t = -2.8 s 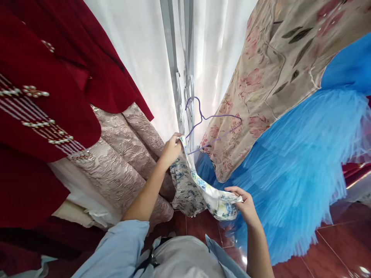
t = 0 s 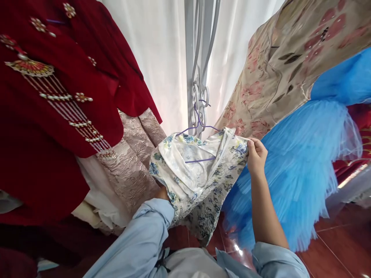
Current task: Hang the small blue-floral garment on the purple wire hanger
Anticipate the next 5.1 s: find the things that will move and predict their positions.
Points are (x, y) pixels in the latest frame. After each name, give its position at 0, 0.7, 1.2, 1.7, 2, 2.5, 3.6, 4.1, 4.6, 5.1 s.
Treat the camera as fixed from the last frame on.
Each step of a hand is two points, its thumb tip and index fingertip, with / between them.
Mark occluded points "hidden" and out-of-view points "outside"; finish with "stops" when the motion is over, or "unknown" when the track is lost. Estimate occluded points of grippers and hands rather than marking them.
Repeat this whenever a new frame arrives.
small white blue-floral garment: (197, 181) (196, 176) (191, 180) (193, 170) (192, 166) (201, 175) (195, 163) (195, 172) (223, 188) (235, 221)

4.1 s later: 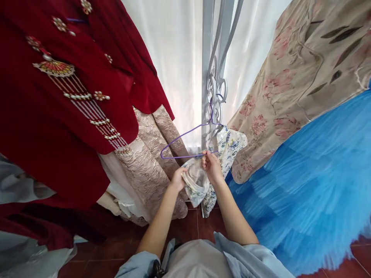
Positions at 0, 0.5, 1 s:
small white blue-floral garment: (209, 171) (239, 191) (253, 230)
left hand: (188, 170)/(188, 169) (230, 188)/(236, 182) (229, 221)/(223, 217)
right hand: (207, 151)/(203, 154) (227, 184)/(220, 184) (275, 226)/(268, 222)

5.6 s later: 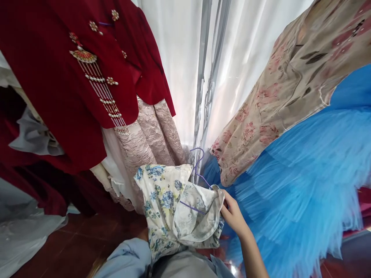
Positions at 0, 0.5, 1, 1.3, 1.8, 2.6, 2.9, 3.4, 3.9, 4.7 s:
small white blue-floral garment: (177, 210) (192, 183) (183, 163) (193, 166) (194, 164) (193, 166) (186, 159) (190, 159) (197, 162) (193, 162)
purple wire hanger: hidden (209, 151) (191, 125) (199, 123) stops
right hand: (216, 202)/(212, 195) (233, 169)/(233, 168) (216, 140)/(218, 141) (232, 158)/(235, 158) (187, 191)/(192, 199) (204, 122)/(203, 130) (202, 129)/(199, 134) (204, 135)/(202, 144) (192, 181)/(191, 188) (187, 172)/(189, 169)

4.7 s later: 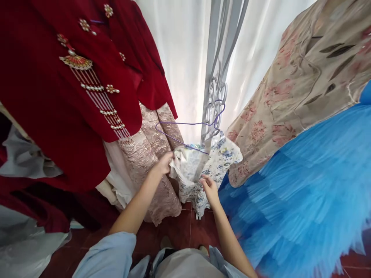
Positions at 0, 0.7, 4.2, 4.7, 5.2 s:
small white blue-floral garment: (206, 168) (220, 221) hidden (199, 203) (209, 178)
purple wire hanger: (203, 134) (203, 134) hidden hidden (211, 135)
left hand: (180, 155)/(180, 154) (209, 214)/(209, 214) unknown
right hand: (200, 180)/(200, 175) (238, 199)/(238, 199) (271, 242)/(256, 208) (249, 142)/(244, 146) (255, 155)/(259, 149)

